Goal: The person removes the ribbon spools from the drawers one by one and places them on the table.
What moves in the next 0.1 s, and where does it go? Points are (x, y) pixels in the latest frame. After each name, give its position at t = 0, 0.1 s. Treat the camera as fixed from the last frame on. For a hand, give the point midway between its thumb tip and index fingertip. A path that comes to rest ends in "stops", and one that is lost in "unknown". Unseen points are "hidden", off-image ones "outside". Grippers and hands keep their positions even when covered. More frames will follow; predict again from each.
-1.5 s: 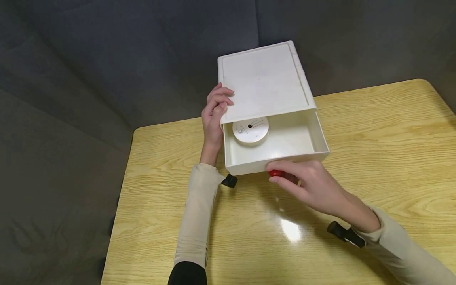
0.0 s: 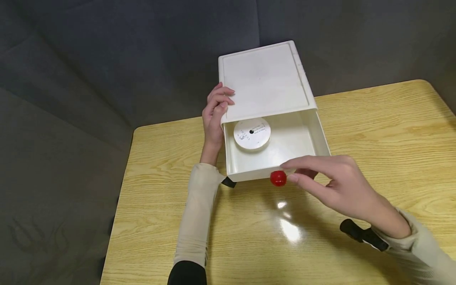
right hand: (285, 173) (291, 166)

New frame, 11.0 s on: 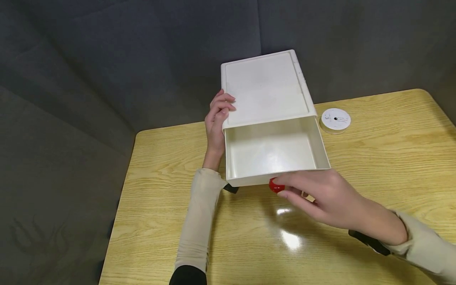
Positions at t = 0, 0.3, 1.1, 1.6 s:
right hand: (276, 187) (273, 189) (270, 187) (268, 183)

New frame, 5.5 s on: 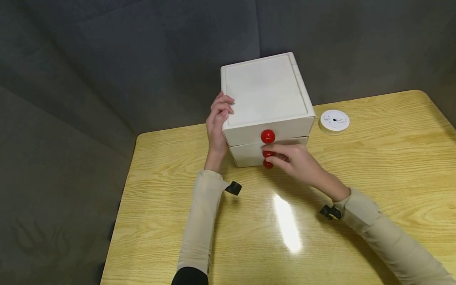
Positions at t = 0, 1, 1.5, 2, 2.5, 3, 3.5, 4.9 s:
white middle drawer with red knob: (268, 151) (269, 151) (270, 154) (271, 157) (273, 161) (274, 165) (276, 170) (276, 175)
pink ribbon spool: hidden hidden hidden hidden (266, 144) (267, 146) (268, 149) (268, 155)
right hand: (264, 155) (263, 154) (265, 159) (266, 168) (268, 176) (270, 183) (272, 194) (274, 207)

